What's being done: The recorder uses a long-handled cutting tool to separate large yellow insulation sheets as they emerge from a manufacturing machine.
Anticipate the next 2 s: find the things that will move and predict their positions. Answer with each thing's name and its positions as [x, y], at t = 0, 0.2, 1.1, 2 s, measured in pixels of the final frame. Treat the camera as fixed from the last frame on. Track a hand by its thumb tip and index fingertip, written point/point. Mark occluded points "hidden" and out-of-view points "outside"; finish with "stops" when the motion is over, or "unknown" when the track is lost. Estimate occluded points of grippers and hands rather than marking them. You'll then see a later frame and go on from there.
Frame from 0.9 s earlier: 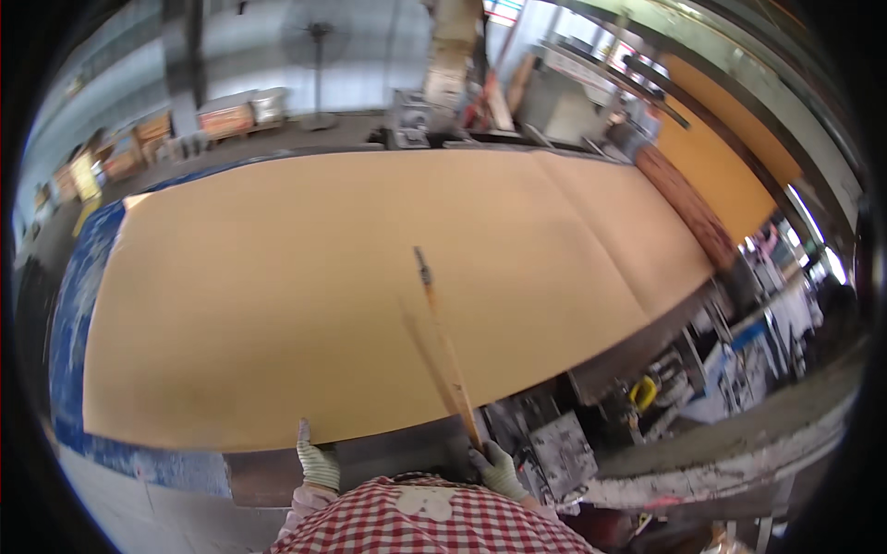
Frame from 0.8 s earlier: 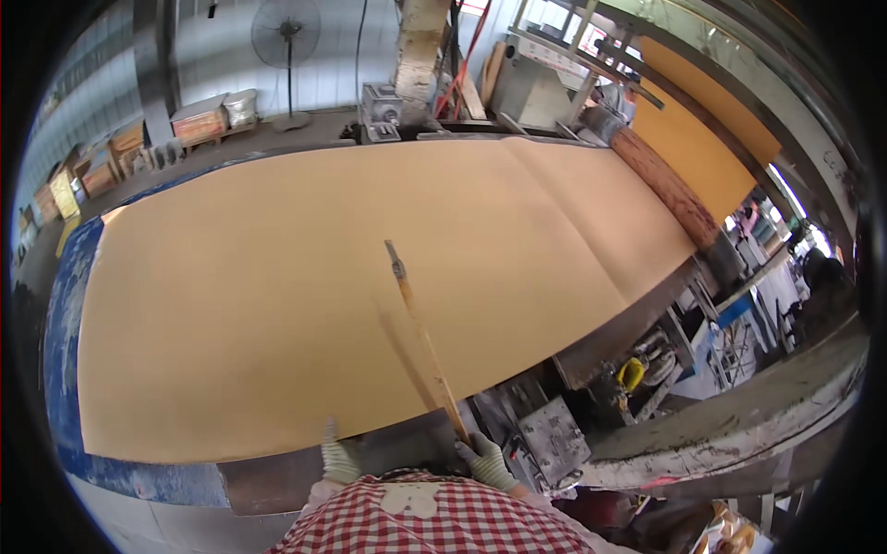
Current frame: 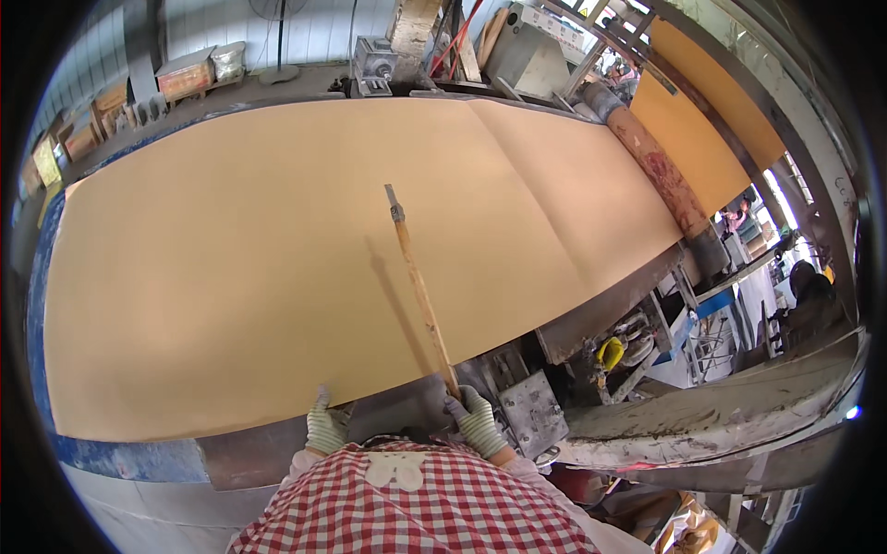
long wooden-handled cutting tool: [420, 291] [435, 286] [466, 176] [408, 120]
large yellow insulation sheet: [340, 256] [335, 255] [325, 241] [300, 252]
left hand: [321, 385]/[329, 377] [321, 386]/[331, 377] [313, 396]/[327, 388] [226, 439]/[240, 429]
right hand: [447, 399]/[449, 392] [455, 393]/[456, 387] [484, 231]/[489, 233] [424, 139]/[429, 140]

